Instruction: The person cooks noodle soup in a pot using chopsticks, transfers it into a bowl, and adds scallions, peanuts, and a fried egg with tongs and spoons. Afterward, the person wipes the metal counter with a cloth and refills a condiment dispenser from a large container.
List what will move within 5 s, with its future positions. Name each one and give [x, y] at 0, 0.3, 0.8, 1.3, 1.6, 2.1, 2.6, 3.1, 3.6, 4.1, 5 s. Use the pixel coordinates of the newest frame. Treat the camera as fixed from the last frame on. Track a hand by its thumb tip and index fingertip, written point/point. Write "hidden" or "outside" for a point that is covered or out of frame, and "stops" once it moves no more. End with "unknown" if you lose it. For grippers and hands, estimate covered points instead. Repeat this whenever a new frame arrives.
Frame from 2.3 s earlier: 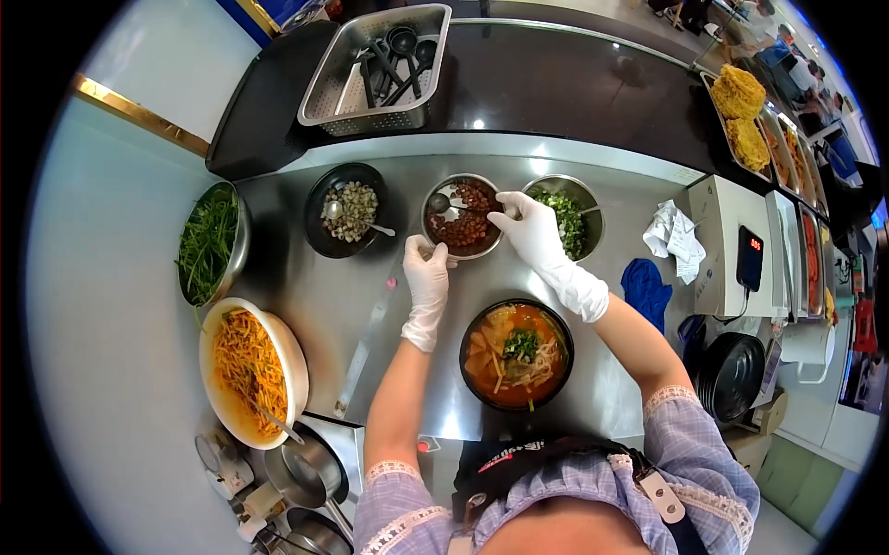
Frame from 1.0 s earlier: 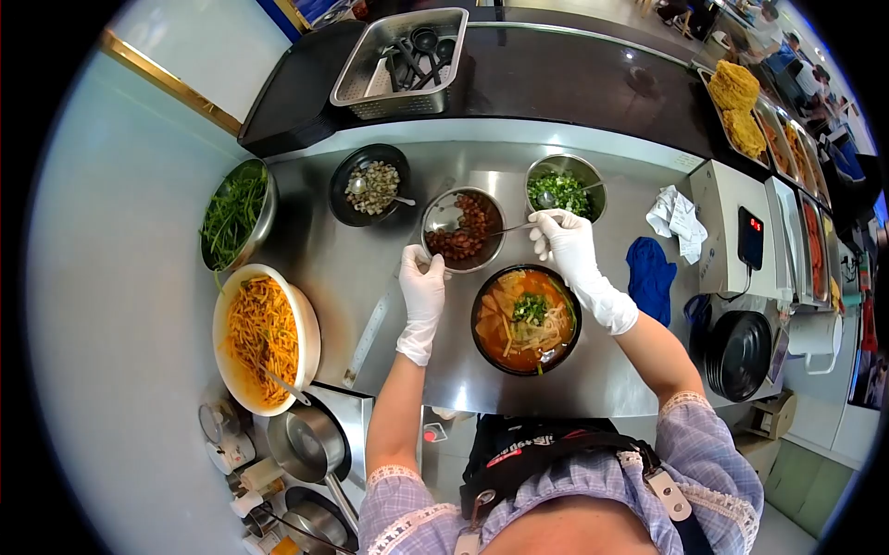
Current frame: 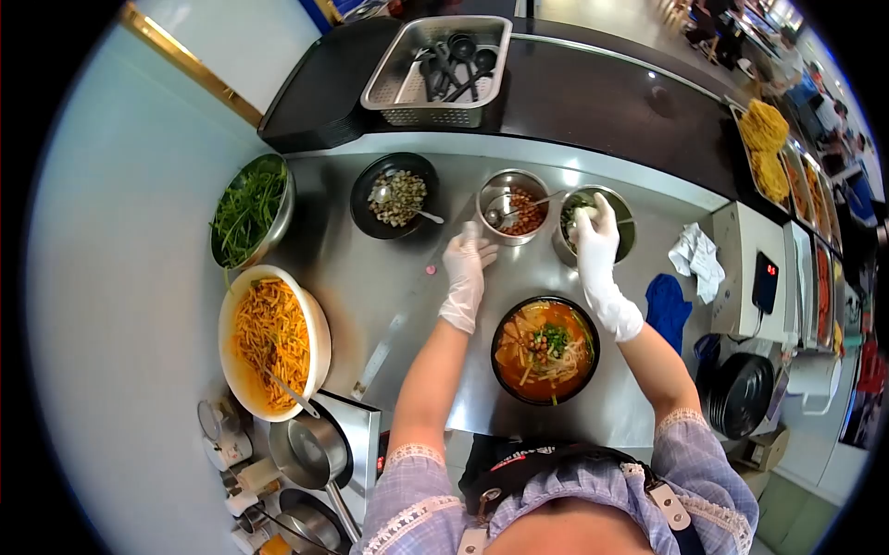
black bowl of diced topping: [394, 196] [395, 195] [405, 233] [414, 252] [421, 261] [428, 265] [424, 251] [410, 205] [412, 198] stops
long metal topping spoon: [410, 208] [410, 208] [426, 218] [452, 256] [465, 258] [546, 305] [510, 268] [424, 212] [424, 212] [424, 212] hidden
black serving tray: [324, 86] [324, 86] [324, 86] [324, 86] [324, 86] [324, 86] [324, 86] [324, 86] [326, 72] [337, 68] [356, 44]
left hand: [468, 225]/[475, 234] [391, 229]/[387, 226] [394, 280]/[392, 266] [400, 298]/[400, 286] [406, 307]/[406, 293] [412, 310]/[409, 297] [410, 297]/[403, 282] [400, 242]/[397, 235] [352, 106]/[348, 110] [358, 96]/[350, 100] [330, 74]/[324, 74]
right hand: [577, 212]/[587, 194] [447, 234]/[455, 229] [454, 234]/[448, 223] [475, 243]/[468, 251] [486, 245]/[479, 254] [599, 303]/[587, 307] [556, 311]/[552, 293] [555, 273]/[547, 265] [655, 281]/[648, 272] [673, 284]/[664, 280] [769, 358]/[764, 355]

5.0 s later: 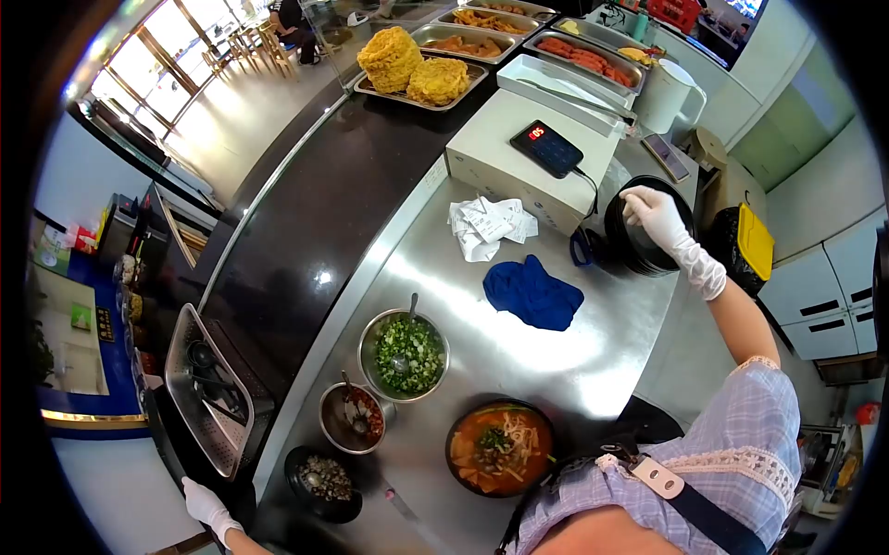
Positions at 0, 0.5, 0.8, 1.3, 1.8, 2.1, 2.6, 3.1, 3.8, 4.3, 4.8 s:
black serving tray: [169, 437] [239, 280] [326, 211] [317, 206] stops
metal tongs: [576, 97] [576, 97] [576, 97] [562, 91] [539, 58] [510, 61] [490, 65] [473, 58] [533, 406] [523, 381] [569, 103]
round fried egg: [439, 79] [439, 79] [439, 79] [439, 79] [439, 79] [439, 79] [439, 78] [423, 63] [490, 455] [489, 445] [489, 445]
left hand: [190, 481]/[188, 483] [258, 406]/[258, 407] [315, 305]/[315, 303] [313, 292]/[310, 276] [365, 473]/[352, 465] [432, 515]/[424, 511] [442, 503]/[435, 498] [467, 536]/[460, 531] outside outside [492, 532]/[481, 529]
right hand: [628, 196]/[621, 198] [618, 115]/[630, 80] [615, 119]/[619, 88] [597, 112]/[603, 89] [568, 77]/[574, 87] [530, 73]/[540, 83] [515, 75]/[531, 85] [526, 79]/[520, 77] [606, 384]/[589, 381] [594, 367]/[570, 351] [621, 135]/[623, 115]

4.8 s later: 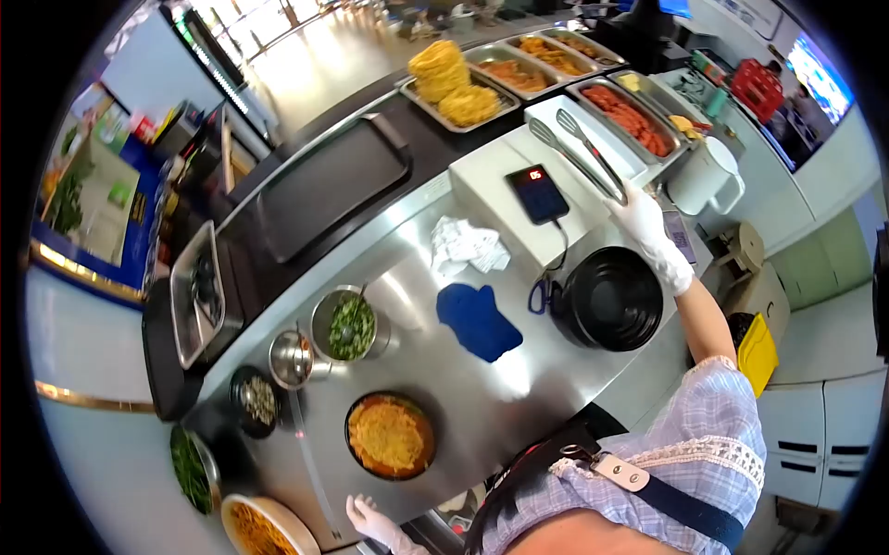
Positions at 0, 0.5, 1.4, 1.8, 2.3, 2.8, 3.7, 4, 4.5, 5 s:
black bowl of noodle soup: [389, 436] [389, 436] [342, 420] [276, 283] [306, 180] [308, 170] stops
metal tongs: [581, 155] [577, 136] [583, 145] stops
black plastic soup ladle: hidden hidden hidden hidden hidden hidden [247, 243] [276, 187] [330, 146] [329, 152]
left hand: [355, 500]/[350, 494] [349, 472]/[359, 458] [272, 454]/[305, 435] [203, 302]/[240, 298] [248, 182]/[275, 193] [254, 181]/[268, 190] [237, 233]/[239, 234] [292, 188]/[295, 184] [277, 223]/[284, 223] [263, 247]/[258, 251]
right hand: [606, 200]/[619, 181] [576, 163]/[589, 145] [353, 372]/[352, 373] [295, 215]/[297, 242] [330, 130]/[330, 153] [346, 115]/[355, 138] [278, 244]/[279, 248] [330, 197]/[328, 217] [357, 162]/[350, 169] [372, 155]/[359, 183]

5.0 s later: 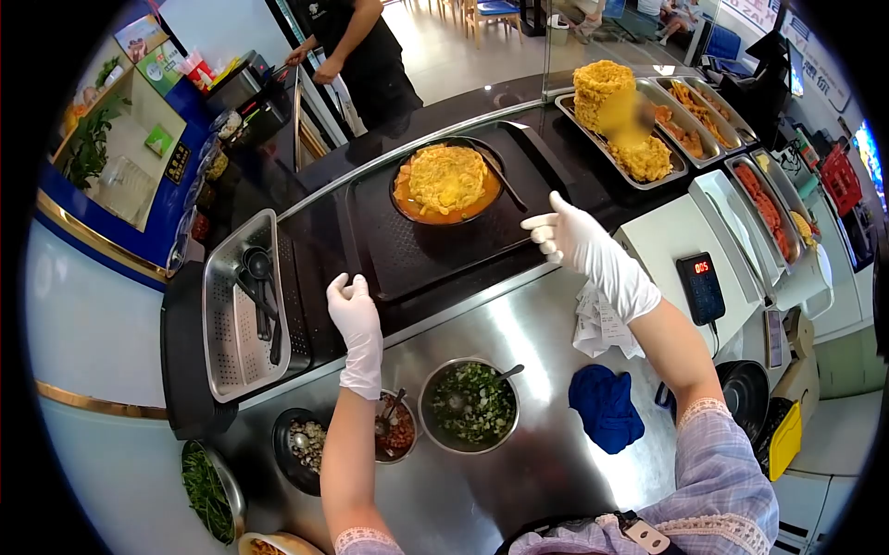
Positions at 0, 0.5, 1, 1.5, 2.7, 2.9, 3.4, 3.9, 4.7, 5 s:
black serving tray: [456, 212] [455, 212] [448, 205] [403, 274] [403, 274] [403, 274] hidden hidden hidden hidden
steel pot of chopped scallions: [468, 405] [468, 405] [468, 405] [468, 405] [453, 483] [422, 543] outside outside [518, 358] [518, 358]
blue cloth: [604, 408] [604, 408] [604, 408] [604, 408] [587, 401] [595, 399] [525, 457] [537, 352] [505, 439] [439, 380]
left hand: [359, 275]/[348, 275] [361, 282]/[359, 282] [356, 274]/[356, 275] [329, 299]/[324, 293] [433, 516]/[429, 525] outside outside outside [435, 431]/[445, 434] [370, 457]/[355, 451]
right hand: [550, 192]/[526, 226] [562, 196]/[576, 202] [551, 182]/[565, 189] [578, 177]/[582, 169] [576, 416]/[572, 392] [595, 393]/[599, 382] [497, 475]/[492, 458] [518, 359]/[517, 331] [483, 457]/[487, 425] [412, 385]/[417, 353]

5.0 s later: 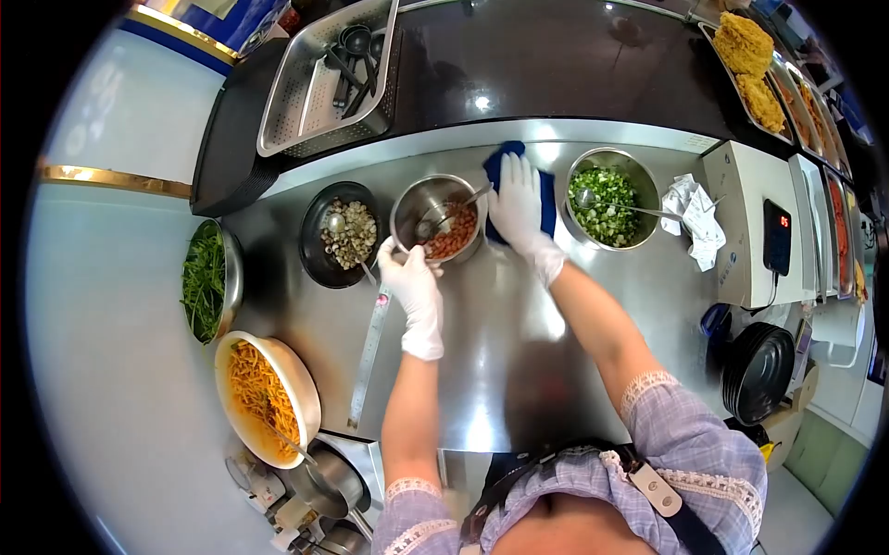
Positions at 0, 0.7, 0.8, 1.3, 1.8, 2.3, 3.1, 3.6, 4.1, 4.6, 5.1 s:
small steel pot of peanuts: [436, 219] [439, 187] [459, 181] [485, 166] stops
black bowl of diced topping: [340, 234] [340, 234] [340, 234] [340, 234] [324, 229] [277, 271] [393, 196] stops
blue cloth: [518, 194] [524, 243] [519, 244] [472, 264] [445, 248] [391, 225] [442, 362] [442, 362] [375, 331] [293, 244] [402, 344]
long metal ruler: [375, 323] [375, 323] [375, 323] [375, 323] [375, 323] [375, 323] [375, 323] [344, 309] [345, 314] [386, 358] [423, 450]
left hand: [418, 245]/[402, 236] [417, 215]/[399, 190] [436, 208]/[421, 187] [329, 295]/[345, 294] [314, 272]/[319, 270] [273, 321]/[275, 315] [340, 273]/[338, 269] [354, 384]/[335, 378] [358, 387]/[352, 385] [388, 436]/[385, 437] [393, 507]/[392, 506]
right hand: [490, 188]/[509, 155] [502, 236]/[496, 222] [488, 238]/[486, 219] [460, 271]/[448, 240] [421, 266]/[415, 231] [381, 221]/[368, 212] [597, 275]/[607, 252] [477, 334]/[465, 315] [369, 337]/[357, 335] [304, 274]/[285, 263] [413, 351]/[401, 365]

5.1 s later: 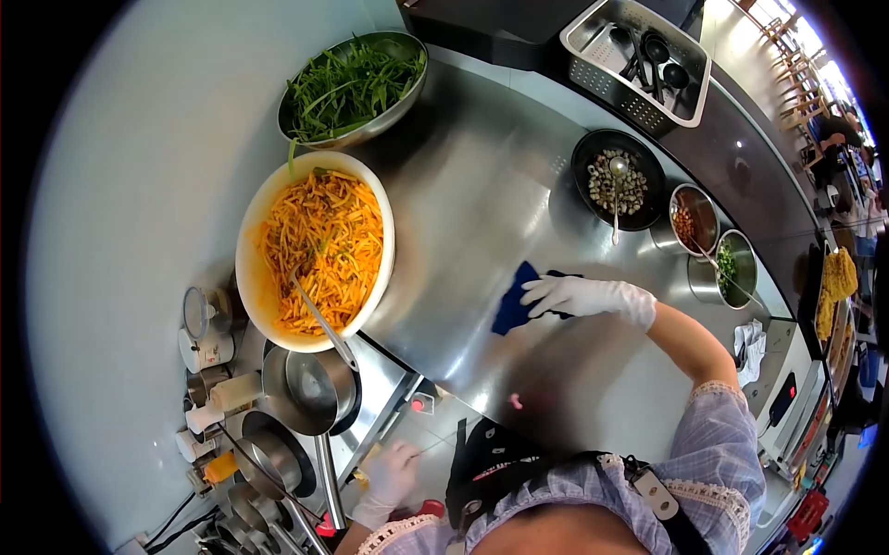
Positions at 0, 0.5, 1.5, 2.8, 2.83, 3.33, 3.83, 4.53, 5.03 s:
blue cloth: [529, 297] [597, 322] [525, 402] outside outside outside hidden hidden hidden
long metal ruler: [497, 411] [496, 258] [561, 289] [443, 436] stops
left hand: [416, 457]/[417, 456] [433, 345]/[431, 343] [455, 374]/[445, 356] outside outside outside unknown
right hand: [553, 312]/[533, 318] [606, 360]/[596, 342] [532, 430]/[531, 417] outside outside unknown

